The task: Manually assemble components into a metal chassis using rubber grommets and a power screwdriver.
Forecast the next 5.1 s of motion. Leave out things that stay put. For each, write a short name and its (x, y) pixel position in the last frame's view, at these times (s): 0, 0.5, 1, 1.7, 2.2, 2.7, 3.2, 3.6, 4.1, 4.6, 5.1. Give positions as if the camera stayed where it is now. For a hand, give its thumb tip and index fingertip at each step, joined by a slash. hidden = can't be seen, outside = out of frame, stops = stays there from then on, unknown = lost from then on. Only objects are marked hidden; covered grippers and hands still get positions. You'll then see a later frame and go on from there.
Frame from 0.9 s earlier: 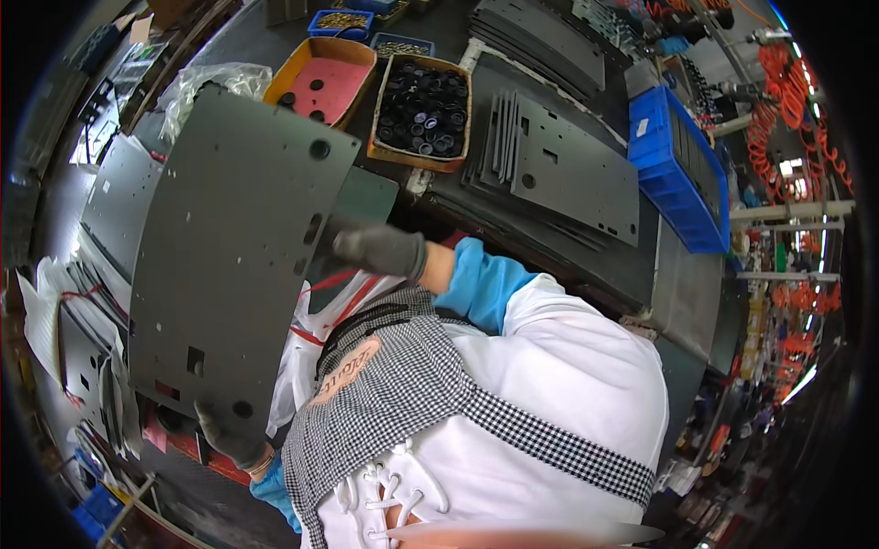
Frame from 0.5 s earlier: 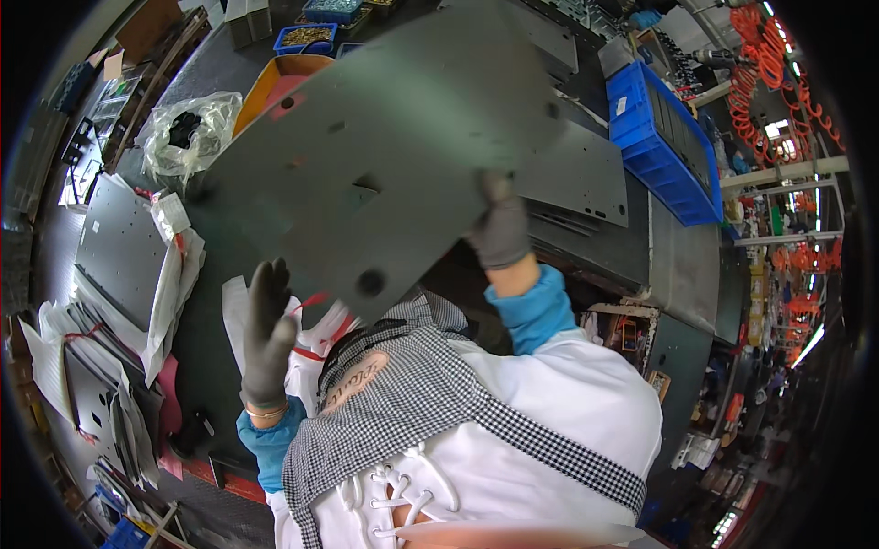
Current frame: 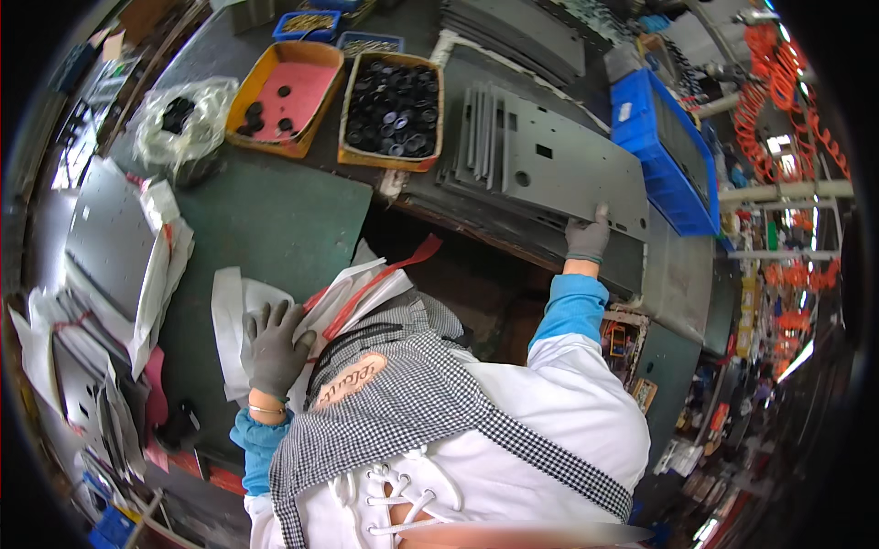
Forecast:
dark grey metal chassis panel: (574, 167) (558, 145) (546, 155) stops
white foam wrapping with red strap: (309, 309) (284, 337) (278, 358) (336, 327) (472, 283) (587, 329) (552, 335) (547, 324) (566, 342) stops
left hand: (310, 337)/(296, 306) (296, 351)/(244, 343) (316, 393)/(284, 384) (375, 371)/(361, 348) (446, 337)/(443, 319) (545, 348)/(562, 321) (471, 341)/(469, 330) (480, 349)/(477, 341) (538, 329)/(530, 317) (542, 197)/(541, 173) (352, 112)/(329, 102)
right hand: (606, 204)/(598, 197) (587, 193)/(582, 205) (341, 313)/(336, 317) (366, 353)/(352, 351) (465, 311)/(450, 308) (549, 347)/(544, 343) (532, 339)/(539, 335) (535, 320)/(529, 322) (544, 363)/(551, 366) (653, 236)/(645, 227) (614, 180)/(613, 172)

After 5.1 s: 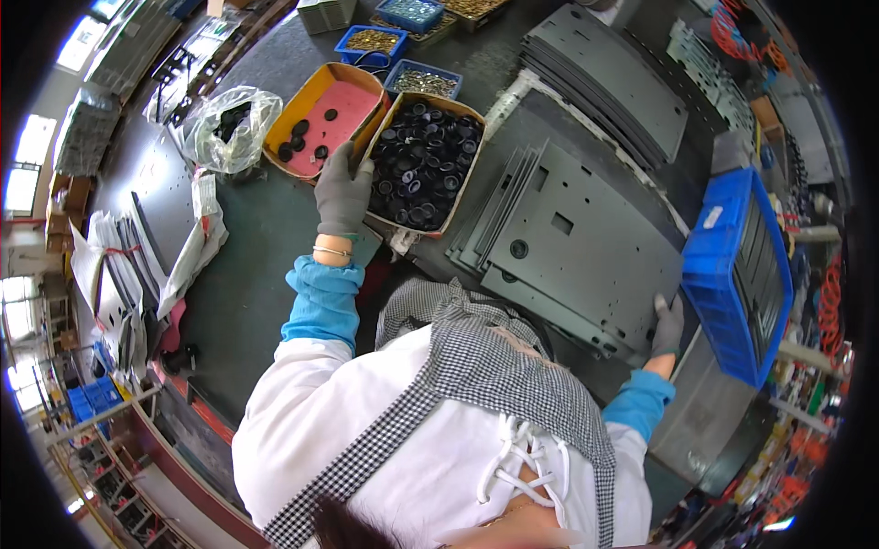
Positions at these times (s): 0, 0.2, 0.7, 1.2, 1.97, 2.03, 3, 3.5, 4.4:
silver pneumatic screwdriver: hidden hidden hidden hidden hidden hidden hidden (759, 367) (714, 357)
small bunch of silver screws: hidden hidden hidden hidden hidden hidden hidden (577, 257) (607, 285)
left hand: (369, 162)/(352, 145) (364, 158)/(346, 141) (300, 115)/(284, 106) (419, 96)/(407, 84) (403, 77)/(402, 79) (380, 75)/(376, 76) (401, 64)/(417, 54) (591, 230)/(602, 233) (604, 275)/(603, 284)
right hand: (659, 297)/(665, 285) (652, 302)/(662, 287) (677, 311)/(683, 307) (673, 361)/(685, 353) (805, 194)/(810, 206) (806, 161)/(813, 179) (835, 265)/(833, 263) (728, 395)/(766, 350) (702, 334)/(720, 317)

